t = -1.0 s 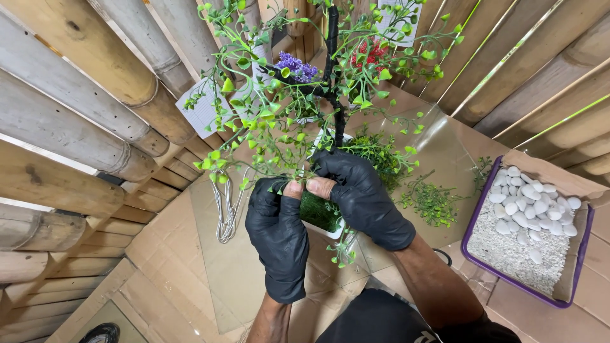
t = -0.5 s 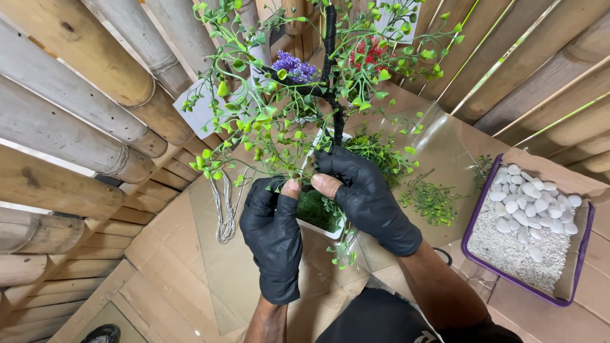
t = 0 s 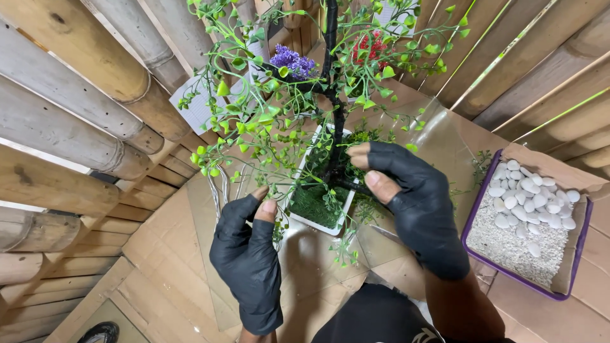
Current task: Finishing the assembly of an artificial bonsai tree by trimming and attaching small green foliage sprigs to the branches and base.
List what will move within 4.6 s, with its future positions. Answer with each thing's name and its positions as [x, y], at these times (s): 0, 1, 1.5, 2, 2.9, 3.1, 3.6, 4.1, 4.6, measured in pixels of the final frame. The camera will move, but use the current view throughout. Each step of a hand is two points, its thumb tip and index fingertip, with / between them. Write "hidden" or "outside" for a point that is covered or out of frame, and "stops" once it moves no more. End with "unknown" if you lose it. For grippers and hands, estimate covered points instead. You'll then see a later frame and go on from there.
small green foliage sprig: hidden hidden hidden hidden hidden hidden [417, 201] [427, 201] [441, 220]
left hand: [269, 206]/[262, 196] [293, 262]/[277, 250] [281, 259]/[271, 256] [280, 261]/[280, 263] [287, 269]/[280, 264] [287, 269]/[280, 265] [285, 274]/[282, 268] [306, 280]/[304, 271] [435, 253]/[430, 238]
right hand: [371, 174]/[355, 161] [403, 232]/[397, 231] [377, 245]/[378, 237] [375, 256]/[375, 251] [378, 219]/[381, 219] [384, 220]/[382, 220] [419, 226]/[419, 227] [440, 219]/[436, 228] [449, 243]/[446, 246]

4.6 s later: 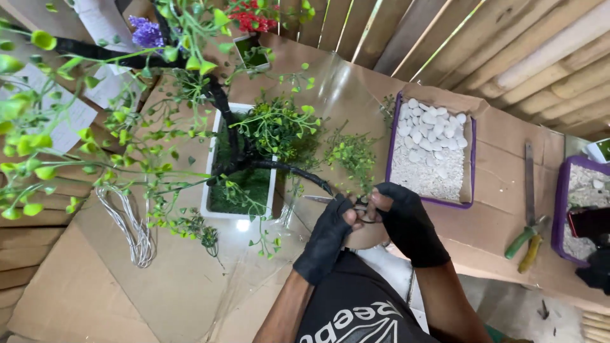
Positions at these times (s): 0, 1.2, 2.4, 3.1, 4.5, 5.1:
small green foliage sprig: [360, 173] [318, 228] [298, 222] [265, 257] [185, 267] [185, 268]
left hand: [361, 208]/[355, 194] [325, 242]/[313, 258] [321, 214]/[319, 219] [280, 250]/[281, 249] [221, 242]/[209, 233] [227, 231]/[212, 226]
right hand: [371, 194]/[370, 197] [367, 180]/[366, 180] [320, 223]/[331, 203] [368, 172]/[371, 164] [239, 208]/[236, 196] [248, 215]/[242, 202]

